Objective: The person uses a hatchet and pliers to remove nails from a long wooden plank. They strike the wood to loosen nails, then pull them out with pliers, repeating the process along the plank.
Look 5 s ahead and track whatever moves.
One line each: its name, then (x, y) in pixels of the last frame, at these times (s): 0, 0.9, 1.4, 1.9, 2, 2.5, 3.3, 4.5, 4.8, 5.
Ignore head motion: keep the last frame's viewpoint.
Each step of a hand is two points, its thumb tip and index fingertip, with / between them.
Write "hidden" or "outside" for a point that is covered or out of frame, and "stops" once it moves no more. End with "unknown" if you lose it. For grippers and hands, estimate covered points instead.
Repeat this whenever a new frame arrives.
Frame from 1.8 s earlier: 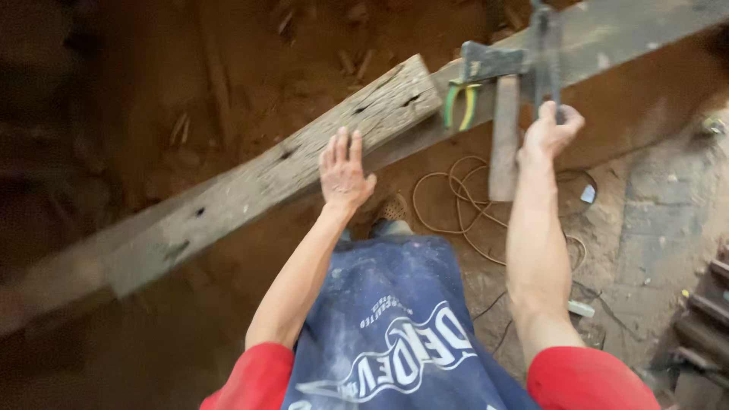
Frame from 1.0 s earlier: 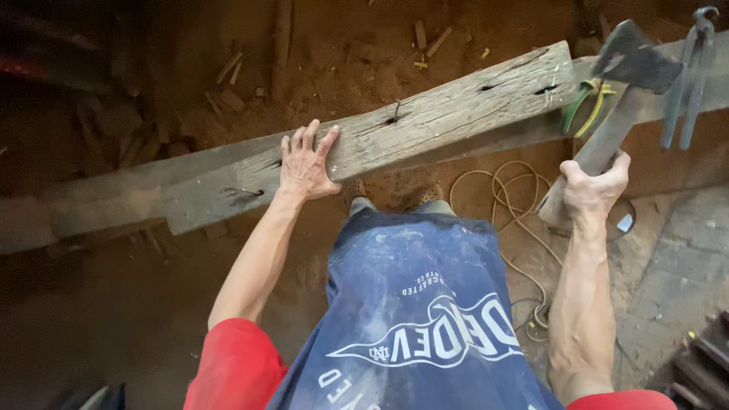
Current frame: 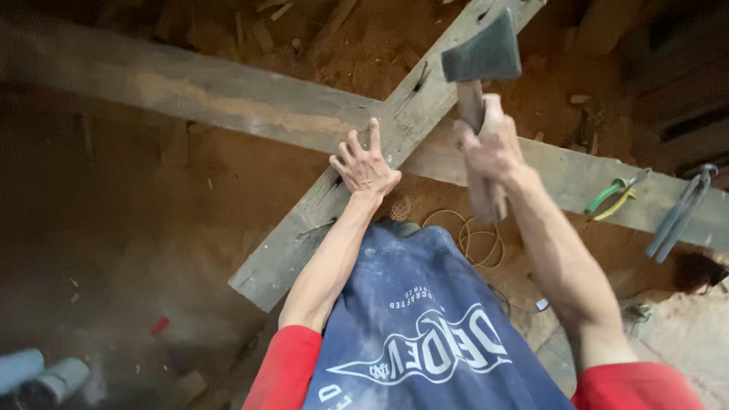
weathered wooden plank with nails: (382, 142) (386, 138) (392, 132) (394, 126) (392, 129) (395, 125) (395, 125) (397, 126) (403, 122) (402, 117)
hatchet with wooden handle: (474, 108) (489, 60) (466, 81) (474, 77) (474, 83) (494, 61) (484, 74) (481, 81) (488, 80) (514, 80)
right hand: (461, 117)/(473, 101) (465, 61)/(475, 42) (459, 75)/(466, 65) (463, 73)/(471, 57) (463, 75)/(473, 59) (476, 58)/(484, 41) (471, 71)/(479, 59) (456, 76)/(459, 83) (473, 63)/(479, 75) (492, 79)/(501, 81)

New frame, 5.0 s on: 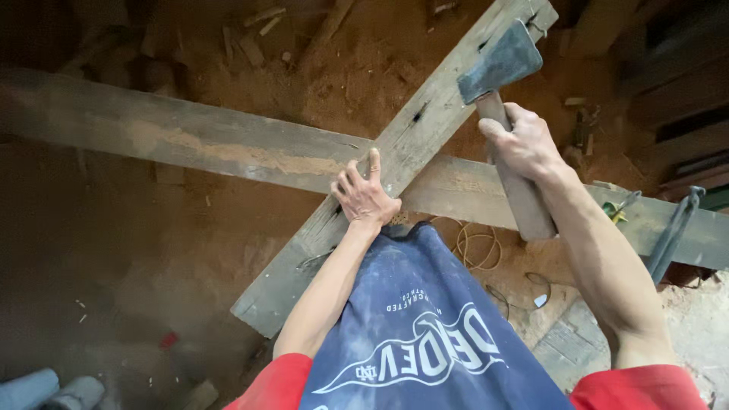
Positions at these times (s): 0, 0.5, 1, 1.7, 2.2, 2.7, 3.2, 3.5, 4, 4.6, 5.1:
hatchet with wooden handle: (499, 123) (476, 125) (490, 109) (465, 122) (485, 114) (480, 132) (478, 129) (498, 122) (484, 124) (507, 123) (501, 127)
right hand: (479, 130)/(486, 128) (463, 125)/(471, 111) (478, 121)/(485, 104) (462, 133)/(472, 118) (470, 125)/(476, 112) (465, 132)/(478, 112) (470, 138)/(475, 123) (486, 131)/(497, 116) (473, 135)/(483, 116) (490, 130)/(503, 119) (483, 138)/(496, 129)

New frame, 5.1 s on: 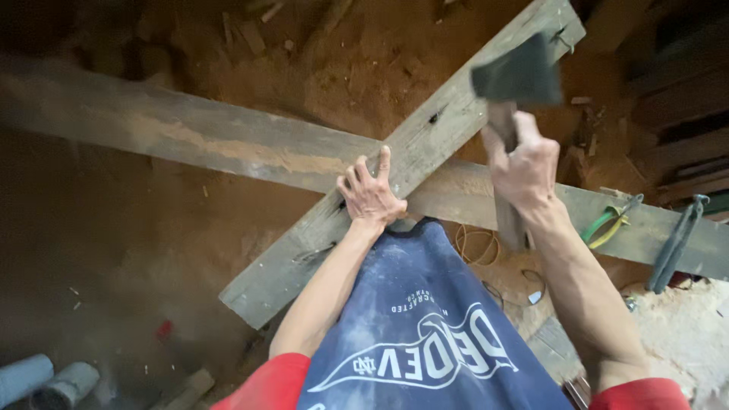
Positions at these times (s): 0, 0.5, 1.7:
weathered wooden plank with nails: (401, 159) (405, 161) (400, 174)
hatchet with wooden handle: (508, 128) (513, 133) (483, 233)
right hand: (488, 139)/(502, 129) (484, 144)/(498, 135) (464, 235)/(476, 223)

